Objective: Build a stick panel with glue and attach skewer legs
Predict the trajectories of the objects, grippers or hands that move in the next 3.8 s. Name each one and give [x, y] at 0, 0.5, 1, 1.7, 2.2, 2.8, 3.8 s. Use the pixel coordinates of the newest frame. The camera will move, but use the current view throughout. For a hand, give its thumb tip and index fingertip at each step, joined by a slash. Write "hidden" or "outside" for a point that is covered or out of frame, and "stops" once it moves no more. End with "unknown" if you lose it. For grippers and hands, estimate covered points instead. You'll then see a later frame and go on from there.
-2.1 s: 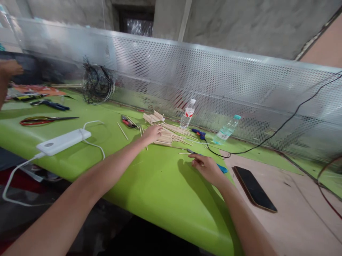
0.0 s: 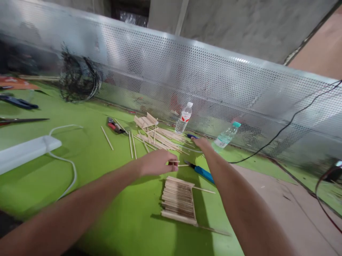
blue hot glue gun: [193, 137] [195, 137] [205, 136] [225, 140] [195, 162] [191, 164] [192, 163]
short wooden stick: [174, 161] [172, 157] [165, 148] [162, 152] [160, 154] stops
left hand: [178, 170]/[175, 172] [171, 157]/[168, 163] [165, 150]/[168, 150] [162, 155]/[162, 156] [161, 156]/[161, 154] stops
right hand: [191, 137]/[195, 140] [197, 138]/[200, 138] [204, 140]/[207, 142] [217, 146]/[222, 148] [195, 169]/[199, 164] [195, 171]/[197, 169] [197, 171]/[195, 167]

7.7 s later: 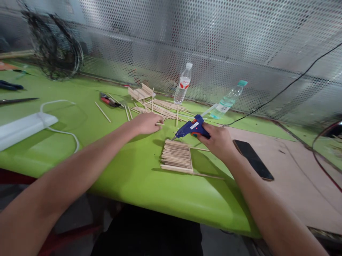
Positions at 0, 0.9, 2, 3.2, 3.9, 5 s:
blue hot glue gun: [192, 127] [196, 126] [200, 127] [200, 127] [203, 127] [207, 127]
short wooden stick: [160, 124] [159, 124] [172, 122] [174, 126] stops
left hand: [160, 127]/[161, 125] [160, 128]/[161, 126] [172, 122]/[178, 121] [175, 128]/[177, 129] [174, 127]/[176, 129] [172, 124]/[175, 126]
right hand: [199, 135]/[199, 133] [203, 133]/[201, 131] [209, 134]/[208, 134] [204, 136]/[207, 133] [210, 135]/[211, 134] [217, 135]/[214, 134]

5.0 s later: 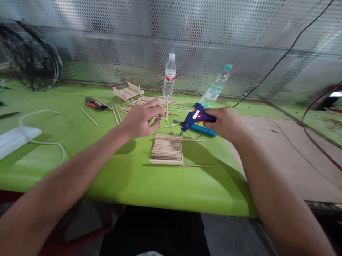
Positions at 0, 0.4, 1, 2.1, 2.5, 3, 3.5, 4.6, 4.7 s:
blue hot glue gun: [196, 117] [197, 117] [199, 117] [184, 121] [173, 133] [173, 132] [172, 132] [176, 132] [176, 132]
short wooden stick: [161, 118] [160, 118] [160, 118] [150, 105] [159, 111] [157, 108] [158, 107] [146, 96] [146, 97]
left hand: [158, 119]/[161, 120] [158, 118]/[161, 120] [157, 118]/[161, 119] [149, 106]/[153, 107] [151, 112]/[158, 117] [150, 109]/[157, 116] [150, 109]/[156, 117] [141, 101]/[141, 111] [142, 101]/[141, 111]
right hand: [206, 123]/[203, 123] [207, 123]/[205, 122] [209, 122]/[206, 122] [183, 131]/[187, 123] [177, 140]/[178, 134] [179, 137]/[181, 135] [180, 135]/[182, 136] [181, 135]/[185, 136] [182, 135]/[185, 136]

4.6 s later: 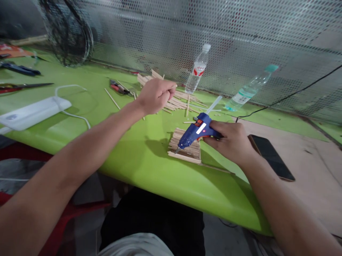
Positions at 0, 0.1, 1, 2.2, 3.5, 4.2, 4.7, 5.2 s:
blue hot glue gun: [199, 130] [199, 130] [203, 129] [208, 130] [212, 130] [214, 131] [216, 131] [217, 132]
right hand: [204, 134]/[208, 136] [205, 135]/[209, 136] [211, 134]/[208, 132] [217, 134]/[216, 135] [221, 136]/[221, 135] [222, 138]/[223, 136] [224, 138]/[223, 136] [225, 138]/[228, 138]

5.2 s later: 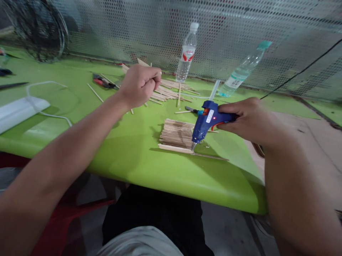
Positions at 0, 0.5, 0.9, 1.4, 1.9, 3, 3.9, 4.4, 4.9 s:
blue hot glue gun: [209, 119] [207, 114] [204, 118] [205, 117] [206, 118] [208, 118] [234, 82] [203, 86] [199, 80]
short wooden stick: [160, 73] [160, 74] [161, 74] [160, 74] [160, 74] [160, 74] [158, 82] [164, 86] [164, 84]
left hand: [152, 85]/[153, 91] [153, 85]/[153, 91] [153, 85]/[153, 91] [154, 82]/[153, 92] [153, 83]/[154, 92] [156, 83]/[154, 91] [151, 81]/[151, 91] [155, 87]/[160, 95] [160, 88]/[164, 91]
right hand: [217, 124]/[220, 124] [211, 125]/[216, 120] [211, 125]/[213, 123] [214, 124]/[213, 123] [216, 124]/[215, 123] [214, 122]/[218, 124] [223, 95]/[234, 93] [198, 80]/[201, 80] [200, 79]/[202, 77]

